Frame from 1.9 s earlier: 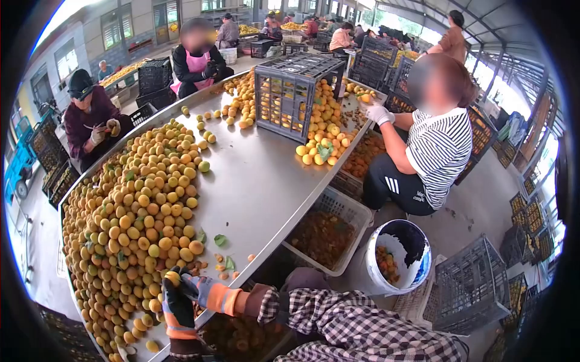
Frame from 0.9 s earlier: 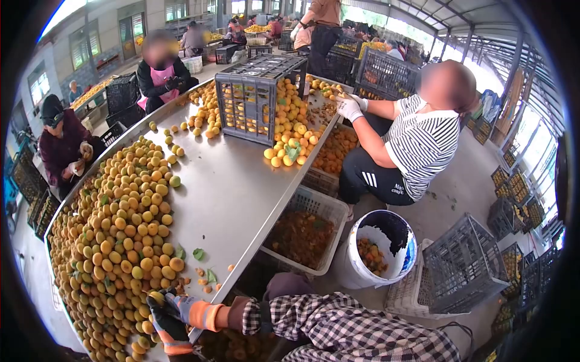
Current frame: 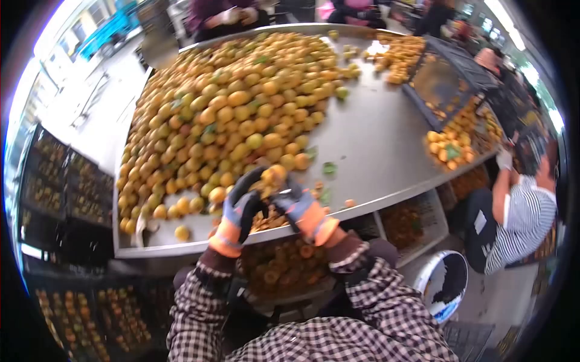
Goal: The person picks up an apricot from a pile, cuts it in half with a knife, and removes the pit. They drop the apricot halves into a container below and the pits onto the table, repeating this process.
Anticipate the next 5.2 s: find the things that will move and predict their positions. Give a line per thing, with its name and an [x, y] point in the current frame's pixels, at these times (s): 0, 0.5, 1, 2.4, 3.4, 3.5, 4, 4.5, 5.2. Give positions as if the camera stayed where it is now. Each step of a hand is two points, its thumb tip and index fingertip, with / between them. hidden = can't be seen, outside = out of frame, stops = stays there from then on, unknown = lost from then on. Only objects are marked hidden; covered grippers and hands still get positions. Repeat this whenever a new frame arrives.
curved knife: [279, 192] [259, 190] [317, 151] [316, 135] [297, 149] [299, 150] [261, 183] [257, 187] [256, 191]
yellow-orange apricot: [270, 179] [232, 195] [257, 208] hidden hidden hidden hidden hidden hidden
left hand: [254, 190]/[259, 170] [237, 203]/[237, 180] [266, 217]/[268, 196] [270, 206]/[267, 195] [231, 197]/[230, 181] [231, 200]/[230, 182] [235, 195]/[233, 174] [222, 188]/[229, 176] [233, 198]/[244, 179]
right hand: [269, 195]/[268, 173] [266, 205]/[263, 183] [302, 156]/[292, 154] [298, 141]/[298, 140] [285, 165]/[283, 161] [287, 167]/[285, 161] [264, 203]/[262, 190] [264, 209]/[262, 200] [261, 211]/[261, 199]

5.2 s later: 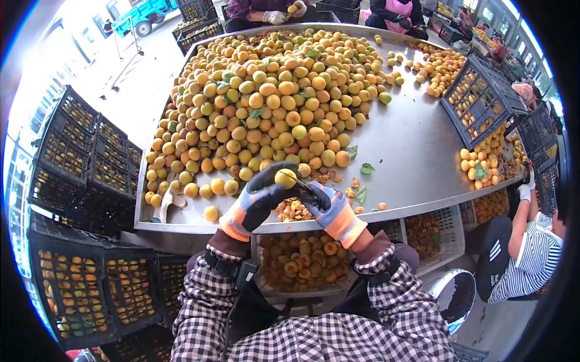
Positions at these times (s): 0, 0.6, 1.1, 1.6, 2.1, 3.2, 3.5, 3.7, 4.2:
curved knife: [300, 183] [297, 186] [292, 176] [295, 174] [299, 171] [304, 169] [305, 167] [312, 165] [309, 169]
yellow-green apricot: [285, 178] [289, 184] [291, 177] [294, 175] [298, 173] [305, 171] stops
left hand: [284, 186]/[293, 168] [292, 191]/[300, 176] [288, 180]/[299, 169] [287, 176]/[306, 169] [296, 177]/[310, 171] [300, 168]/[310, 175] [301, 168]/[310, 171] [309, 178]/[311, 173] [303, 183]/[305, 168]
right hand: [303, 203]/[303, 192] [298, 208]/[297, 193] [295, 202]/[295, 189] [295, 201]/[296, 190] [297, 198]/[297, 187] [296, 191]/[309, 171] [303, 190]/[318, 161] [306, 191]/[317, 156] [305, 194]/[310, 161]

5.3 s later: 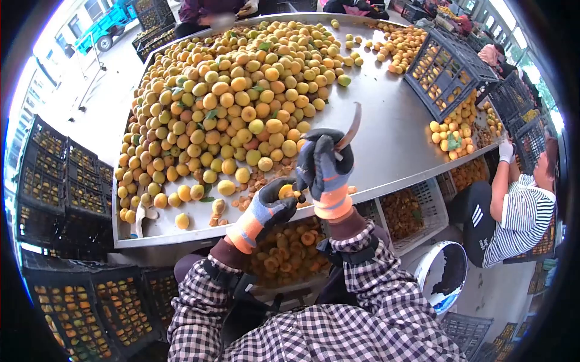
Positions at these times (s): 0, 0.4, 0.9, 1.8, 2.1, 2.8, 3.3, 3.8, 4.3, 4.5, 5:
curved knife: [346, 138] [322, 134] [331, 129] [331, 126] [327, 130] [276, 151] [269, 164] [267, 185] [269, 187] [266, 184] [272, 177]
orange apricot: [226, 187] [226, 187] [226, 187] [226, 187] [226, 187] [242, 176] [246, 173] [246, 181] [248, 181] [245, 180] [258, 172]
left hand: [295, 199]/[297, 184] [293, 193]/[290, 178] [298, 191]/[295, 183] [272, 193]/[261, 193] [264, 226]/[263, 213] [250, 190]/[238, 156] [253, 186]/[245, 162] [253, 197]/[248, 169] [260, 200]/[256, 167] [257, 193]/[251, 167] [267, 175]/[266, 158]
right hand: [319, 139]/[310, 137] [302, 143]/[299, 135] [324, 130]/[317, 129] [326, 125]/[314, 129] [322, 127]/[311, 131] [264, 171]/[266, 166] [265, 187]/[262, 164] [279, 199]/[272, 181] [276, 200]/[269, 183] [276, 198]/[274, 179] [276, 193]/[274, 179]

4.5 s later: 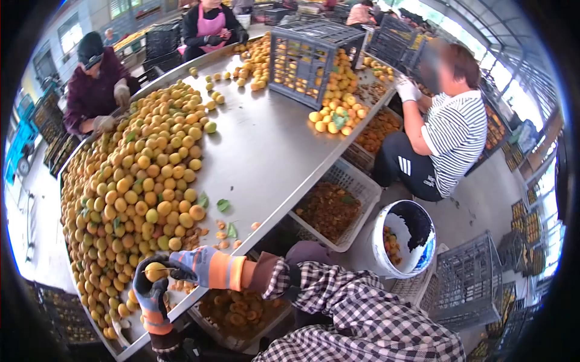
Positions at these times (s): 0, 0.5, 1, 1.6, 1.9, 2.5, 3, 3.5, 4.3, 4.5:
curved knife: [169, 269] [172, 259] [165, 256] [169, 253] [175, 248] [168, 252] [163, 254] [163, 280] [165, 219] [170, 210]
orange apricot: [156, 271] [159, 262] [162, 256] [164, 253] [166, 248] [167, 250] [164, 255] [149, 272] [186, 271] [186, 268]
left hand: [166, 279]/[154, 259] [160, 265]/[159, 247] [159, 258]/[163, 239] [160, 254]/[162, 239] [158, 250]/[172, 240] [168, 254]/[169, 242] [165, 262]/[162, 252] [151, 277]/[140, 256] [194, 273]/[185, 260] [194, 272]/[184, 259]
right hand: [183, 275]/[173, 261] [183, 270]/[175, 260] [185, 269]/[178, 257] [186, 267]/[180, 255] [187, 262]/[183, 251] [186, 258]/[179, 244] [177, 267]/[164, 244] [185, 285]/[169, 271] [156, 234]/[153, 232] [163, 219]/[161, 224]

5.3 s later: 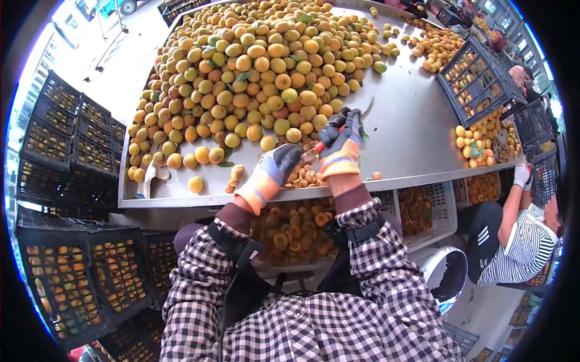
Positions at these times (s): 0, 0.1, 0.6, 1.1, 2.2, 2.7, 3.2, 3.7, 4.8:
curved knife: [354, 120] [369, 110] [285, 147] [303, 129] [304, 132] [297, 137] [301, 140] [295, 146] [291, 151]
orange apricot: [289, 165] [288, 165] [277, 164] [291, 170] hidden hidden hidden hidden hidden
greenish apricot: hidden hidden hidden hidden hidden [255, 152] [270, 141] [279, 140] [279, 143]
left hand: [298, 164]/[297, 149] [291, 164]/[294, 146] [270, 137]/[292, 152] [292, 167]/[292, 147] [246, 168]/[243, 154] [258, 160]/[252, 143] [268, 148]/[268, 132] [281, 154]/[282, 125] [286, 157]/[277, 133]
right hand: [358, 110]/[345, 114] [364, 105]/[350, 110] [292, 170]/[286, 156] [295, 147]/[301, 139] [296, 152]/[301, 142] [296, 162]/[299, 150] [299, 159]/[304, 147] [304, 169]/[304, 155] [296, 174]/[295, 157]

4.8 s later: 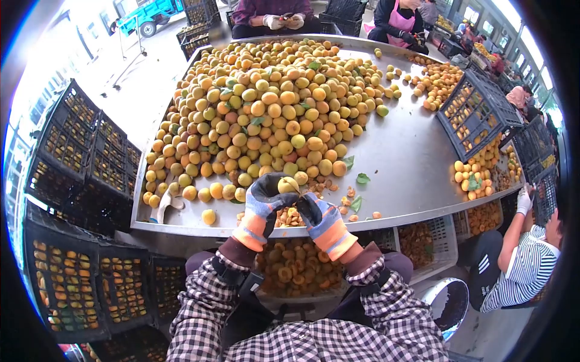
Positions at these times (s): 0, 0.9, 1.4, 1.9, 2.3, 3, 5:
curved knife: [299, 193] [305, 198] [300, 194] [304, 188] [308, 183] [314, 176] [367, 166]
greenish apricot: [288, 186] [307, 190] [301, 189] [309, 183] [307, 181] [307, 182] hidden
left hand: [295, 198]/[287, 177] [309, 193]/[312, 178] [306, 198]/[305, 173] [316, 190]/[315, 174] [308, 184]/[319, 190] [304, 190]/[302, 167] [322, 214]/[332, 191]
right hand: [303, 213]/[302, 198] [308, 213]/[307, 202] [301, 213]/[300, 199] [309, 207]/[309, 194] [307, 205]/[308, 197] [308, 194]/[316, 174] [356, 161]/[351, 163]

